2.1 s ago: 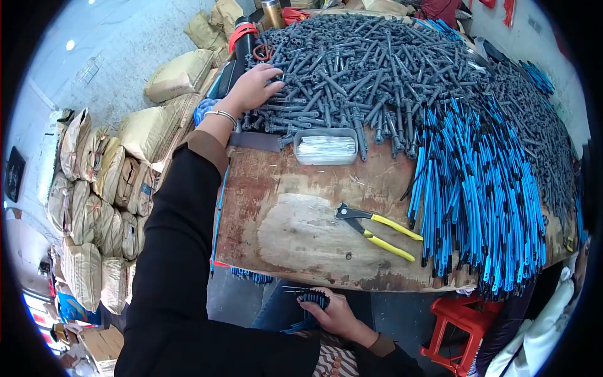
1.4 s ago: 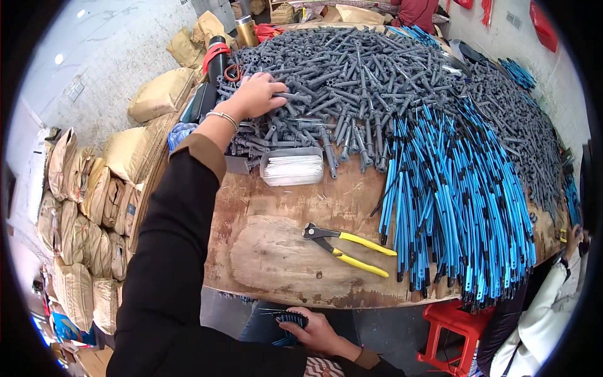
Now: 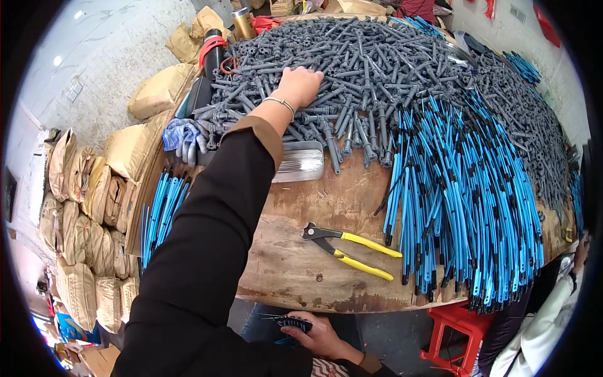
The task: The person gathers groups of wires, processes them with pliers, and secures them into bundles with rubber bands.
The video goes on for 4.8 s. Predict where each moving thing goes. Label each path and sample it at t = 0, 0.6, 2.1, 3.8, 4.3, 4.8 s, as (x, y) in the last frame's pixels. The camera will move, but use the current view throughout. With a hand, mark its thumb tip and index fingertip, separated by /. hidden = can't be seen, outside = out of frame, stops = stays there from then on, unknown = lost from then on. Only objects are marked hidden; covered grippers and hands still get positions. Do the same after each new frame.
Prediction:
bundle of blue and black ribs threaded on a wire: (294, 324) (296, 325) (290, 331) (247, 346) stops
grey plastic notched runner: hidden hidden hidden (216, 328) (222, 335) (226, 335)
left hand: (316, 89)/(315, 83) (295, 99)/(297, 96) (305, 98)/(309, 94) (208, 327)/(214, 310) (214, 335)/(220, 320) (217, 336)/(224, 320)
right hand: (284, 330)/(287, 317) (286, 328)/(286, 317) (279, 335)/(282, 322) (238, 347)/(238, 343) (240, 349)/(240, 344) (241, 350)/(243, 345)

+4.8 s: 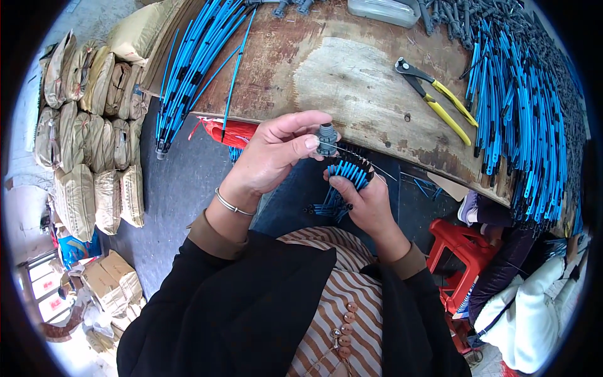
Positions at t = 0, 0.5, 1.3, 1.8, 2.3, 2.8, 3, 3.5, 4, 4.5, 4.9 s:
bundle of blue and black ribs threaded on a wire: (347, 175) (350, 170) (350, 175) (350, 181) (349, 186) (346, 187) (351, 187) (351, 186) (352, 183) (359, 193) (365, 192)
grey plastic notched runner: (327, 140) (332, 134) (334, 142) (337, 151) (336, 157) (338, 162) (337, 162) (334, 157) (330, 159) (342, 171) (353, 165)
left hand: (313, 140)/(325, 114) (328, 157)/(333, 116) (325, 165)/(339, 122) (325, 169)/(342, 128) (325, 176)/(340, 135) (326, 177)/(340, 140) (337, 184)/(345, 141) (336, 181)/(338, 139) (324, 179)/(324, 143) (330, 192)/(341, 154) (339, 187)/(348, 152)
right hand: (334, 177)/(331, 171) (335, 171)/(335, 165) (333, 185)/(346, 171) (331, 190)/(361, 162) (331, 195)/(359, 169) (330, 193)/(359, 168) (333, 192)/(358, 167) (332, 194)/(358, 169) (340, 185)/(348, 170) (344, 194)/(351, 180) (347, 197)/(357, 180)

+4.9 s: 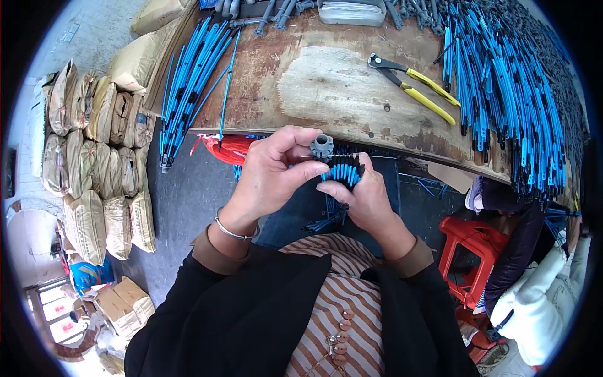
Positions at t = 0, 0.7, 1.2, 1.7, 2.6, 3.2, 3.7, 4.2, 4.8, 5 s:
bundle of blue and black ribs threaded on a wire: (342, 174) (340, 175) (331, 189) (322, 205) (325, 215) (333, 210) (352, 208) (342, 190) (339, 193) (338, 198)
grey plastic notched runner: (322, 147) (320, 152) (320, 158) (299, 196) (316, 200) (335, 184) (353, 173) (330, 152) (324, 156) (316, 160)
left hand: (314, 169)/(316, 136) (319, 174)/(320, 142) (321, 180)/(320, 144) (300, 221)/(302, 174) (308, 226)/(316, 186) (322, 205)/(334, 171) (340, 193)/(357, 134) (339, 201)/(300, 146) (333, 180)/(312, 140) (327, 182)/(306, 144)

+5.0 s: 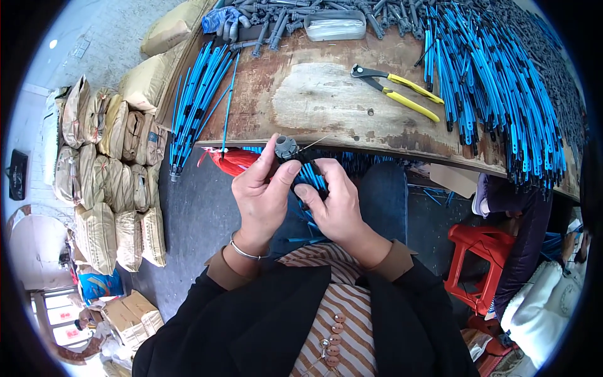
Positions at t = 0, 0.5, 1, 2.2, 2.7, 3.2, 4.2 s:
bundle of blue and black ribs threaded on a wire: (307, 179) (284, 193) (276, 200) (278, 218) (292, 231) (285, 235) (385, 211)
grey plastic notched runner: (285, 148) (267, 165) (256, 169) (257, 172) (275, 183) (260, 200) (374, 177)
left hand: (296, 165)/(278, 136) (275, 181)/(262, 149) (263, 185)/(250, 147) (278, 192)/(271, 155) (300, 203)/(290, 171) (283, 221)/(280, 188) (400, 180)/(393, 171)
right hand: (300, 182)/(314, 169) (291, 188)/(298, 181) (281, 189)/(292, 183) (285, 194)/(284, 186) (297, 214)/(300, 200) (287, 213)/(293, 214) (381, 208)/(392, 196)

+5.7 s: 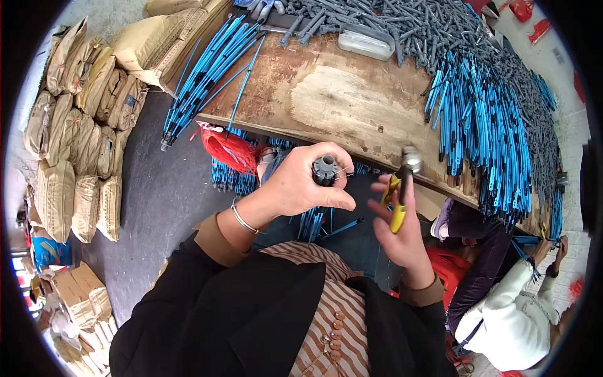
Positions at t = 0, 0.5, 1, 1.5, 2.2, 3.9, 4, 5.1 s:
bundle of blue and black ribs threaded on a wire: (315, 219) (307, 221) (305, 216) (328, 221) (349, 213) (361, 207) (361, 206) (354, 192)
grey plastic notched runner: (325, 169) (321, 170) (326, 165) (352, 188) (367, 185) (369, 170) (368, 168) (356, 161)
yellow-handled cutting pliers: (400, 187) (390, 190) (390, 187) (401, 234) (387, 244) (391, 216) (388, 214) (371, 167)
left hand: (346, 206)/(348, 172) (347, 202)/(340, 173) (354, 197)/(343, 172) (363, 226)/(371, 193) (377, 223)/(385, 196) (386, 197)/(389, 180) (387, 195)/(390, 178) (379, 159)/(386, 129)
right hand: (381, 209)/(402, 165) (397, 203)/(386, 184) (395, 197)/(383, 178) (407, 267)/(392, 242) (408, 276)/(382, 254) (423, 226)/(420, 222) (421, 223)/(420, 220) (356, 196)/(364, 171)

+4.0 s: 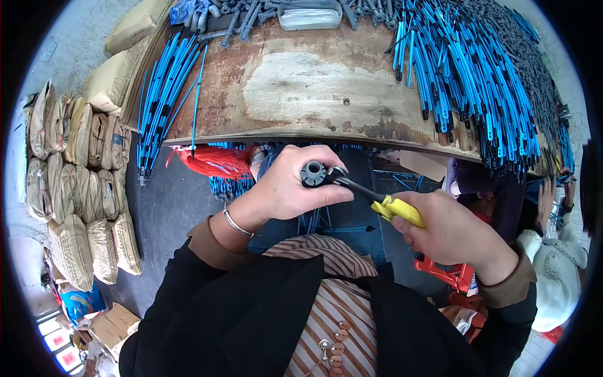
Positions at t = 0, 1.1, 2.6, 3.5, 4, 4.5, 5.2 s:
bundle of blue and black ribs threaded on a wire: (313, 220) (305, 203) (261, 239) (301, 224) (289, 223) (287, 224) (279, 218)
grey plastic notched runner: (314, 172) (300, 167) (239, 190) (289, 169) (274, 169) (276, 171) (262, 168)
yellow-handled cutting pliers: (379, 201) (354, 153) (275, 159) (347, 137) (400, 164) (352, 181) (351, 189)
left hand: (344, 199)/(344, 178) (309, 168)/(324, 120) (272, 223)/(271, 184) (323, 198)/(312, 174) (310, 202)/(307, 175) (309, 202)/(303, 176) (293, 194)/(292, 167)
right hand: (397, 224)/(398, 219) (317, 201)/(324, 169) (270, 196)/(281, 163) (326, 178)/(334, 152) (371, 207)/(382, 156) (391, 189)/(354, 164) (366, 206)/(361, 168)

